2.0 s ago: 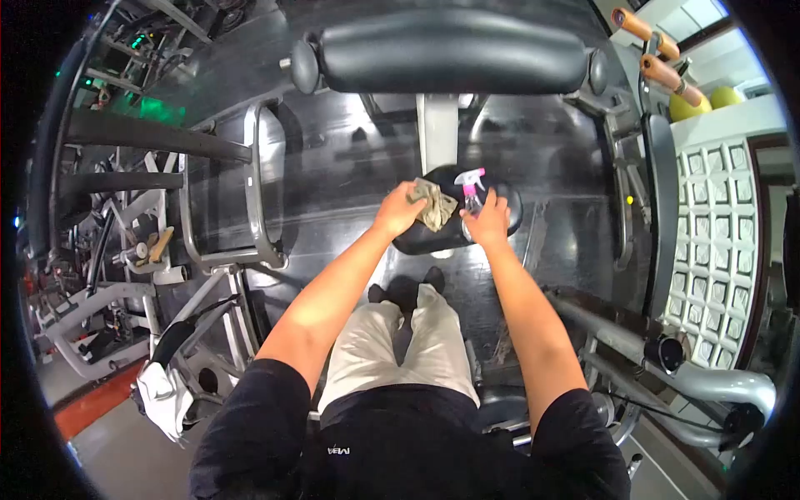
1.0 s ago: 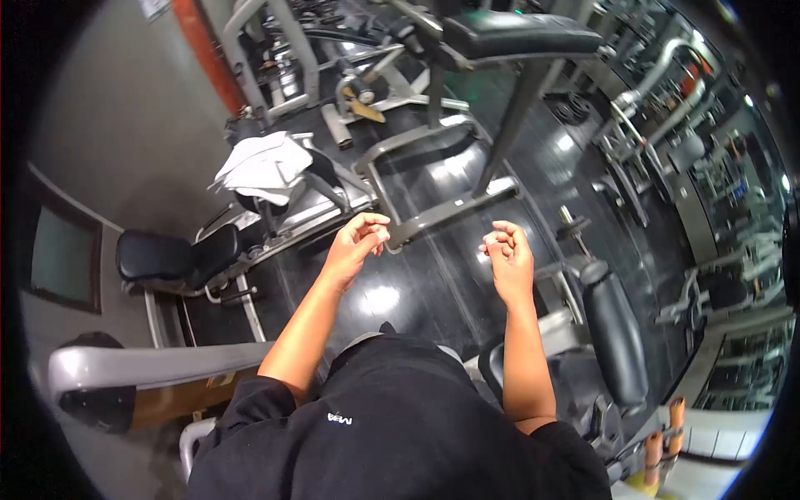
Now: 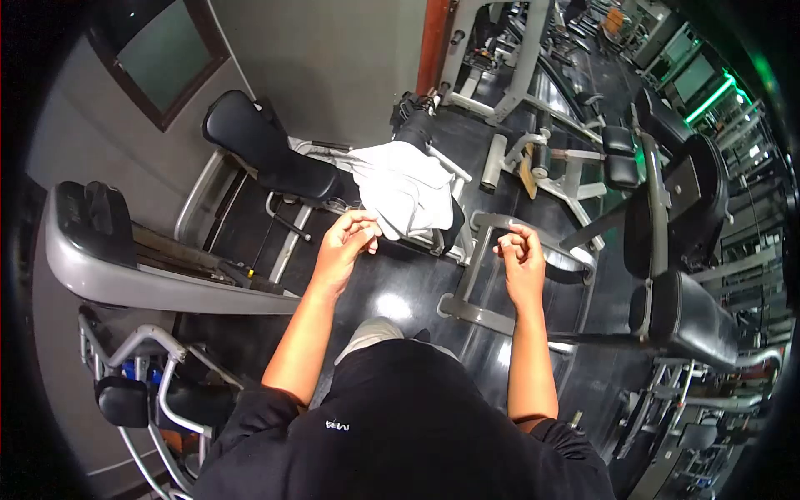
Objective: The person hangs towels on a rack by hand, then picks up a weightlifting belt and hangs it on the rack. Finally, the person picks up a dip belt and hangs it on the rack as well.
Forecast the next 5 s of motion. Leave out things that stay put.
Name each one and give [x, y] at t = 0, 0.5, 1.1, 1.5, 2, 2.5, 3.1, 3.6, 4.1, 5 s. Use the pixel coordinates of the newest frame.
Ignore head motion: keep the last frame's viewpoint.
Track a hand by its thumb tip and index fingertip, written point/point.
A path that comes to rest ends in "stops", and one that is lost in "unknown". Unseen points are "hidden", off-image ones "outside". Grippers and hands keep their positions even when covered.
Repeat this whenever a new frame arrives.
white towel with grey loop: [404, 187] [404, 187] [404, 187] [404, 187] [404, 187] [404, 187] [406, 182] [416, 152] [446, 98] [462, 12]
left hand: [372, 229]/[375, 218] [361, 164]/[365, 156] [353, 156]/[354, 148] [384, 145]/[382, 141] [383, 134]/[382, 129] [355, 161]/[352, 155] [365, 151]/[357, 162] [395, 120]/[391, 124] [457, 70]/[455, 71] [470, 1]/[466, 2]
right hand: [504, 240]/[510, 228] [469, 164]/[472, 154] [433, 125]/[431, 117] [444, 113]/[440, 106] [449, 110]/[447, 104] [414, 124]/[409, 118] [377, 147]/[365, 144] [401, 114]/[391, 110] [455, 68]/[445, 66] [478, 2]/outside

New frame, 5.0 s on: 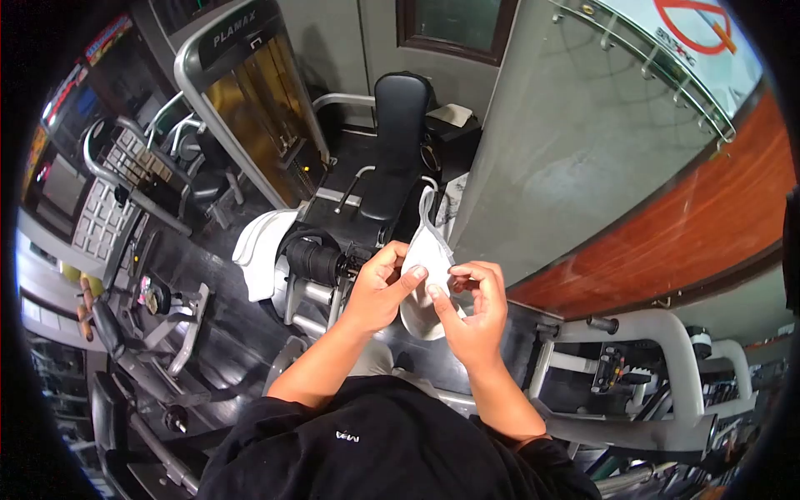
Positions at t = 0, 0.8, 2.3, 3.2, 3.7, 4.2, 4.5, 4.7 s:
white towel with grey loop: [426, 269] [482, 251] [538, 189] [512, 194] [488, 144] stops
white towel with grey loop: [265, 254] [265, 254] [265, 254] [265, 254] [265, 254] [288, 253] [301, 258] [302, 260]
left hand: [422, 269]/[420, 262] [447, 258]/[456, 222] [562, 27]/[561, 41] [547, 72]/[547, 80] [358, 190]/[354, 181] [262, 216]/[255, 207] [270, 219]/[264, 204] [271, 222]/[266, 209]
right hand: [436, 289]/[456, 271] [520, 194]/[530, 184] [585, 48]/[578, 37] [567, 84]/[573, 68] [433, 193]/[434, 182] [283, 207]/[284, 200] [290, 222]/[303, 220] [286, 223]/[298, 220]

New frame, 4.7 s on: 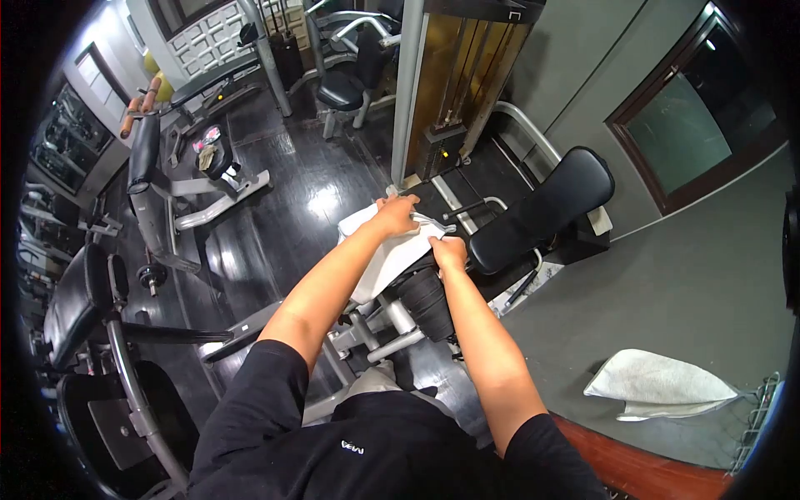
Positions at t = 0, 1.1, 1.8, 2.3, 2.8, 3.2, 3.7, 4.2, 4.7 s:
white towel with grey loop: [394, 254] [456, 293] [616, 452] outside outside [673, 493] [665, 484] [663, 486] [660, 490]
white towel with grey loop: [352, 222] [407, 292] [560, 382] [664, 462] outside outside [681, 494] [683, 495] outside
left hand: [416, 226]/[417, 204] [439, 270]/[453, 255] [618, 356]/[611, 362] [696, 440]/[686, 439] unknown
right hand: [428, 238]/[439, 242] [473, 258]/[471, 253] [658, 415]/[661, 410] [702, 474]/[708, 468] unknown

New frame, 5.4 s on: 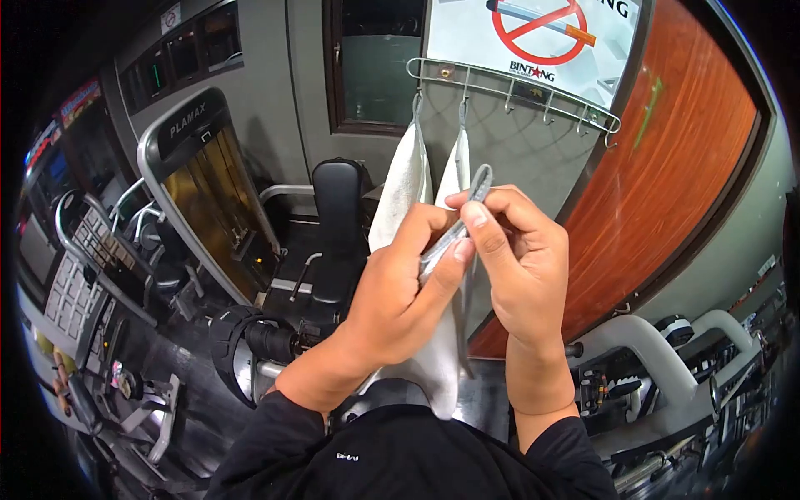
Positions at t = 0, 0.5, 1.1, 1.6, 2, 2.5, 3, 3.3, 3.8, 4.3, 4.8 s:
white towel with grey loop: [438, 337] [486, 254] [483, 235] [482, 239] [468, 240] stops
black weightlifting belt: [229, 340] [229, 340] [229, 340] [229, 340] [229, 340] [229, 340] [229, 340] [229, 340] [219, 331] [217, 330] [181, 297]
left hand: [465, 246]/[455, 232] [517, 148]/[512, 147] [503, 112]/[504, 118] [499, 123]/[497, 128] [469, 160]/[464, 155] [321, 252]/[317, 242] [218, 322]/[214, 316] [202, 333]/[198, 329] [232, 359]/[198, 329] [225, 354]/[198, 325] [186, 321]/[157, 289]
right hand: [472, 210]/[461, 210] [529, 147]/[525, 148] [516, 114]/[511, 119] [510, 124]/[505, 128] [510, 165]/[515, 159] [417, 219]/[418, 208] [291, 275]/[290, 264] [256, 291]/[255, 282] [234, 340]/[220, 318] [237, 335]/[217, 320] [215, 288]/[193, 275]

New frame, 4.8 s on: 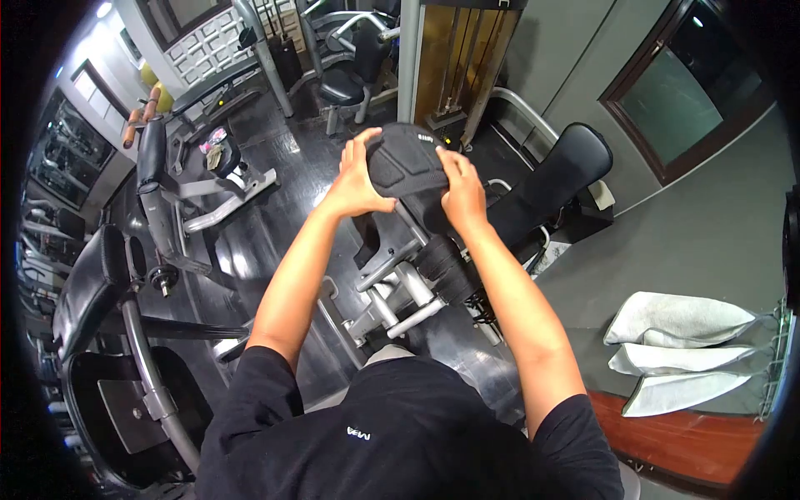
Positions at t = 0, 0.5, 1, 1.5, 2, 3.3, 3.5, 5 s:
black weightlifting belt: [405, 162] [391, 69] [326, 29] [301, 92] [417, 190] [621, 356] [654, 404] [619, 278]
left hand: [391, 198]/[378, 129] [381, 98]/[351, 12] unknown
right hand: [455, 186]/[441, 150] [455, 151]/[464, 127] [358, 226]/[353, 169] [366, 234]/[356, 244] [481, 323]/[473, 319] [579, 416]/[592, 381] [591, 442]/[622, 399] [650, 405]/[679, 357]

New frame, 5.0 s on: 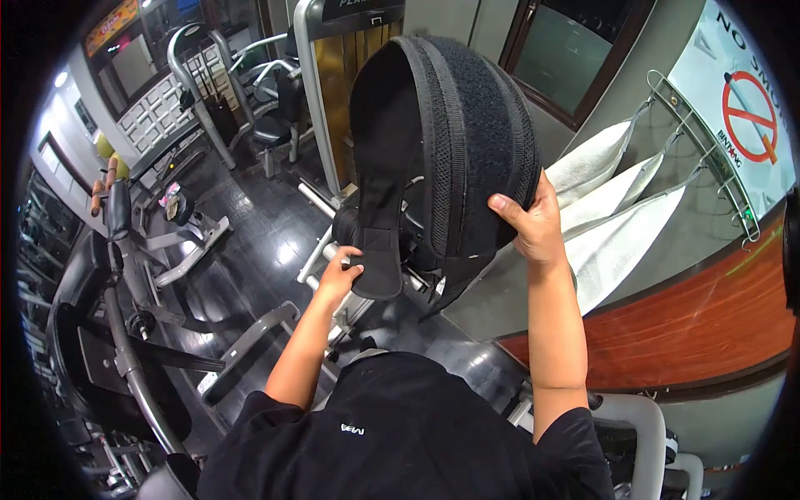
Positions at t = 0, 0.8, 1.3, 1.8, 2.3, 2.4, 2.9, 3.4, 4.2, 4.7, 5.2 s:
black weightlifting belt: [450, 150] [519, 177] [555, 200] [547, 213] [564, 224] [558, 221] [529, 217] [499, 228] [534, 312] [611, 253] [596, 189]
left hand: [364, 267]/[361, 256] [426, 251]/[429, 236] [470, 234]/[480, 207] [512, 227]/[523, 198] [534, 241]/[542, 215] [542, 227]/[550, 207] [525, 165]/[533, 169] [499, 172]/[500, 179] [557, 234]/[568, 250] [636, 149]/[640, 194] [609, 85]/[628, 125]
right hand: [489, 199]/[497, 151] [560, 199]/[572, 166] [593, 227]/[604, 195] [561, 236]/[568, 203] [565, 257]/[572, 231] [550, 265]/[553, 242] [526, 285]/[544, 249] [492, 275]/[503, 245] [631, 253]/[627, 258] [690, 166]/[683, 173] [671, 100]/[675, 108]

